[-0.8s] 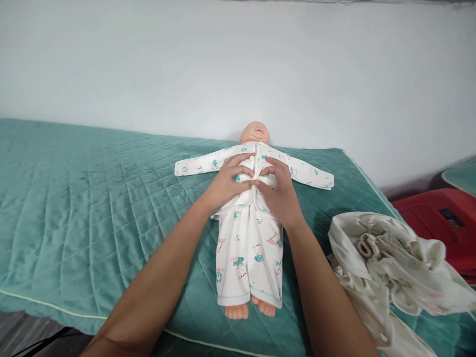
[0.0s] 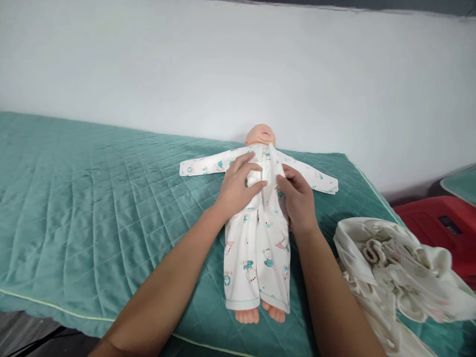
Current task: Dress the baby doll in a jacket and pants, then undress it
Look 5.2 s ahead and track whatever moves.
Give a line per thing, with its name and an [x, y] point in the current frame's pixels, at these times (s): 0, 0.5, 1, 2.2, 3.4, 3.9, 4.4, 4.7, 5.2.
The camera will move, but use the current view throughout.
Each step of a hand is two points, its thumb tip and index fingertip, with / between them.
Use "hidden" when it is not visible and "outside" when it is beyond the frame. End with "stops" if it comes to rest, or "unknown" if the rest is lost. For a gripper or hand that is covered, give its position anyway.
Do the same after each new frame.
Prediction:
white printed baby jacket: [260, 177] [258, 178] [255, 179] [258, 175] [259, 179] [257, 180] [221, 194] stops
left hand: [262, 181]/[262, 172] [249, 177]/[248, 179] [248, 176]/[247, 175] [231, 161]/[235, 154] [217, 160]/[225, 153] [225, 165]/[230, 153] [224, 167]/[225, 154] stops
right hand: [281, 176]/[284, 180] [282, 176]/[287, 173] [286, 182]/[290, 181] [302, 178]/[304, 178] [301, 174]/[294, 165] [289, 171]/[286, 161] [297, 165]/[286, 153] [238, 159]/[234, 153] [229, 164]/[229, 163]

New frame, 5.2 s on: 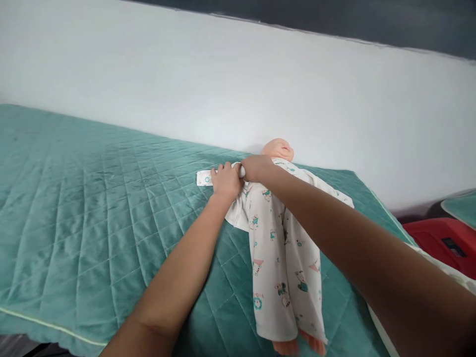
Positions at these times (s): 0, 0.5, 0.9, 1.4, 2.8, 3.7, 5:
white printed baby jacket: [238, 206] [247, 201] [248, 202] [248, 202] [331, 214] [326, 209] [323, 209]
baby doll: [280, 206] [291, 200] [296, 202] [299, 201] [294, 207] [271, 204] [269, 202]
left hand: [241, 178]/[240, 167] [234, 178]/[233, 172] [234, 178]/[232, 173] [233, 173]/[232, 173] [282, 172]/[290, 168] [305, 186]/[305, 174] [303, 185]/[304, 181]
right hand: [247, 176]/[246, 174] [268, 166]/[263, 165] [269, 166]/[265, 165] [272, 164]/[267, 160] [324, 184]/[319, 178] [330, 183]/[322, 181] [332, 185]/[324, 184]

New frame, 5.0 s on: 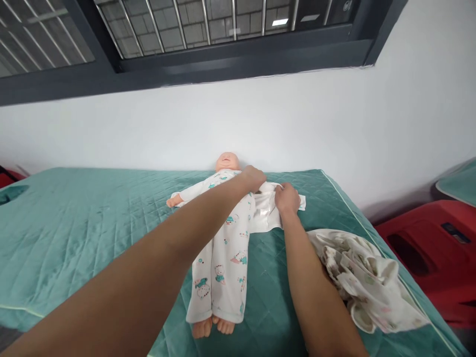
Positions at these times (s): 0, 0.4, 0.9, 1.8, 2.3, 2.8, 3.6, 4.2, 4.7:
white printed baby pants: [223, 256] [223, 256] [223, 256] [208, 244] [205, 255] [207, 262] [209, 266] [207, 254] [208, 252]
baby doll: [225, 210] [214, 208] [217, 211] [206, 207] stops
left hand: [253, 190]/[257, 187] [242, 181]/[246, 178] [258, 194]/[260, 186] [213, 186]/[210, 182] [212, 194]/[212, 196] [204, 204]/[204, 206] [195, 219]/[194, 220] [201, 203]/[200, 207] [200, 206]/[197, 210]
right hand: [279, 186]/[277, 186] [281, 185]/[281, 184] [290, 187]/[288, 178] [222, 198]/[228, 178] [215, 208]/[220, 189] [218, 210]/[228, 210] [231, 226]/[240, 234] [229, 210]/[243, 223] [230, 209]/[243, 220]

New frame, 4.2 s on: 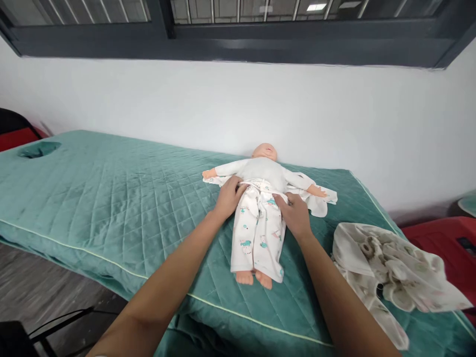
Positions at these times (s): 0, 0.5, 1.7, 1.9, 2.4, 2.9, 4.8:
white printed baby pants: [258, 229] [257, 227] [256, 238] [255, 238] [254, 240] [256, 228] outside
left hand: [245, 184]/[243, 187] [245, 186]/[241, 189] [245, 214]/[237, 224] [249, 222]/[239, 223] [250, 222]/[239, 219] [251, 207]/[243, 204] [205, 331]/[216, 293]
right hand: [275, 194]/[287, 207] [274, 193]/[285, 205] [271, 209]/[279, 220] [273, 213]/[276, 219] [268, 228]/[277, 242] [266, 228]/[273, 219] [297, 265]/[310, 263]

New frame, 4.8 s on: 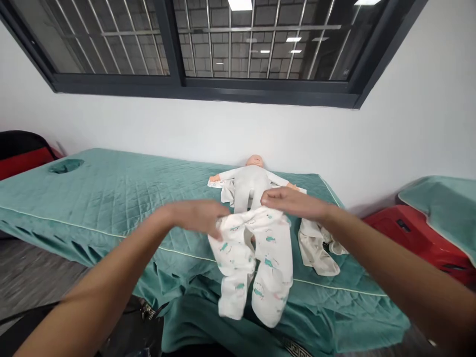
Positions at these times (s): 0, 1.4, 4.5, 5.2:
white printed baby jacket: [226, 188] [226, 188] [254, 194] [279, 205]
white printed baby pants: [254, 258] [229, 176] [209, 220] [264, 201]
left hand: [226, 238]/[229, 229] [230, 105]/[222, 122] [203, 212]/[207, 208] [258, 191]/[259, 183]
right hand: [260, 204]/[269, 211] [243, 132]/[245, 136] [254, 181]/[257, 183] [285, 211]/[288, 207]

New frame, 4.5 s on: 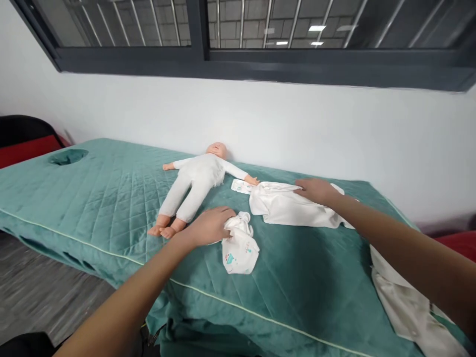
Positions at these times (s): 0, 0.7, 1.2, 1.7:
white printed baby jacket: [290, 204] [353, 233] [340, 244] [270, 258]
white printed baby pants: [239, 245] [334, 229] hidden hidden
left hand: [231, 232]/[236, 225] [325, 211]/[326, 198] [411, 315]/[430, 304] [265, 256]/[253, 235]
right hand: [295, 190]/[298, 191] [384, 253]/[380, 244] unknown

